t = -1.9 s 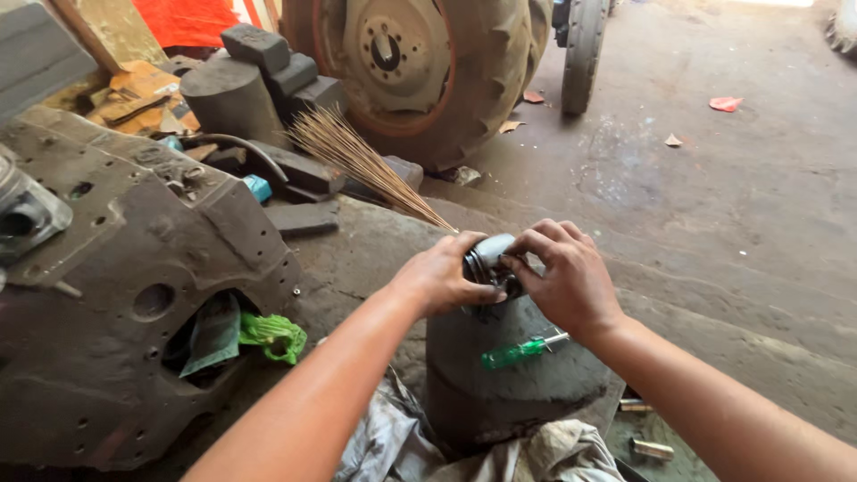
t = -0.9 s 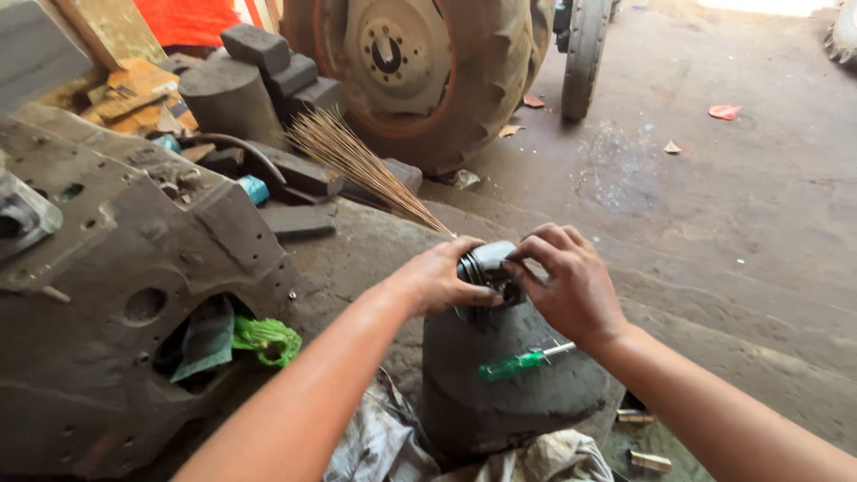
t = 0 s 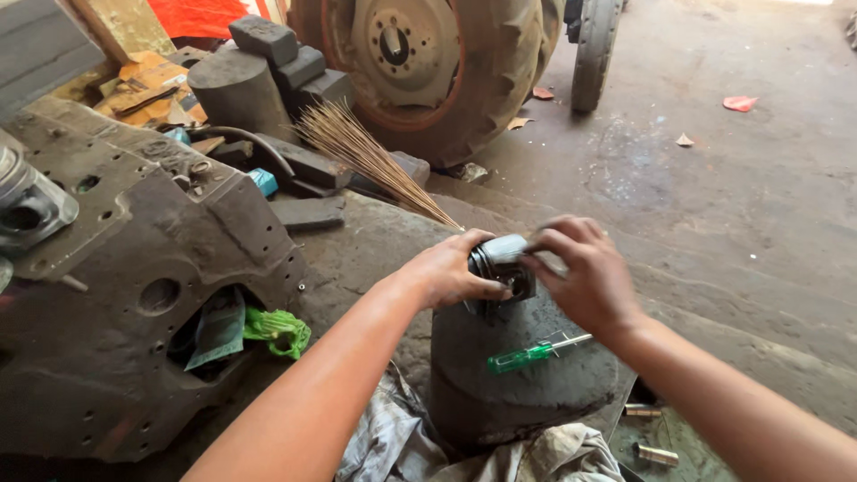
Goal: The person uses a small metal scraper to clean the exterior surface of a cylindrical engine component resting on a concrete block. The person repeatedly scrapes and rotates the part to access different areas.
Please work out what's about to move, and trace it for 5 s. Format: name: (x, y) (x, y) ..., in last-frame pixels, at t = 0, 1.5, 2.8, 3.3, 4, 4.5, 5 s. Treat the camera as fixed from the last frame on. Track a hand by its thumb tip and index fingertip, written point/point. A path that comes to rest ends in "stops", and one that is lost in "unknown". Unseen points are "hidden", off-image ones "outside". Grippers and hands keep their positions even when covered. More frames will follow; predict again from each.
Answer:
small metal scraper: (528, 250) (505, 256) (539, 251) (515, 254) (526, 260) (523, 263) (532, 255)
left hand: (505, 298)/(494, 237) (503, 301)/(492, 239) (505, 309)/(493, 242) (510, 315)/(493, 237) (514, 316)/(496, 242) (516, 311)/(492, 242) (522, 313)/(499, 244)

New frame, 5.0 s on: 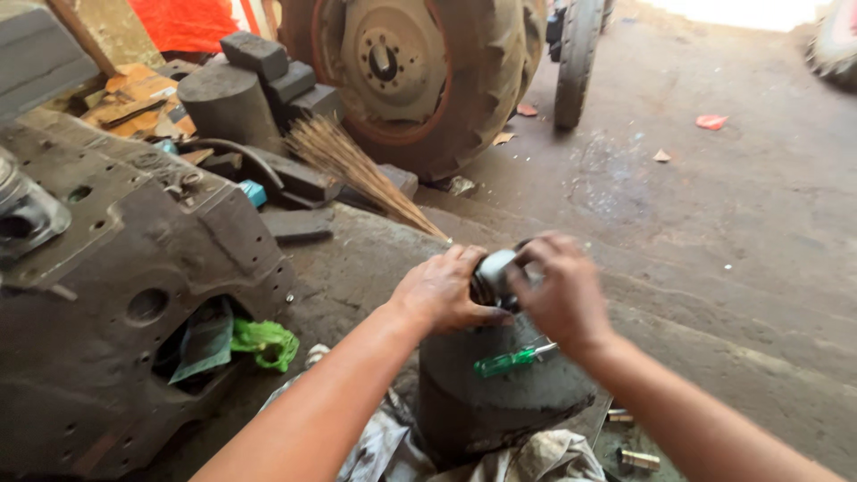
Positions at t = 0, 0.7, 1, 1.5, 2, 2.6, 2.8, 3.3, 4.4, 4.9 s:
silver engine piston: (493, 277) (499, 284) (509, 284) (504, 278) (501, 276) (503, 279) (502, 279) (504, 279) (498, 276) (491, 278)
small metal scraper: (516, 264) (527, 253) (529, 252) (529, 245) (526, 247) (522, 259) (525, 253) (527, 251) (519, 260) (503, 268)

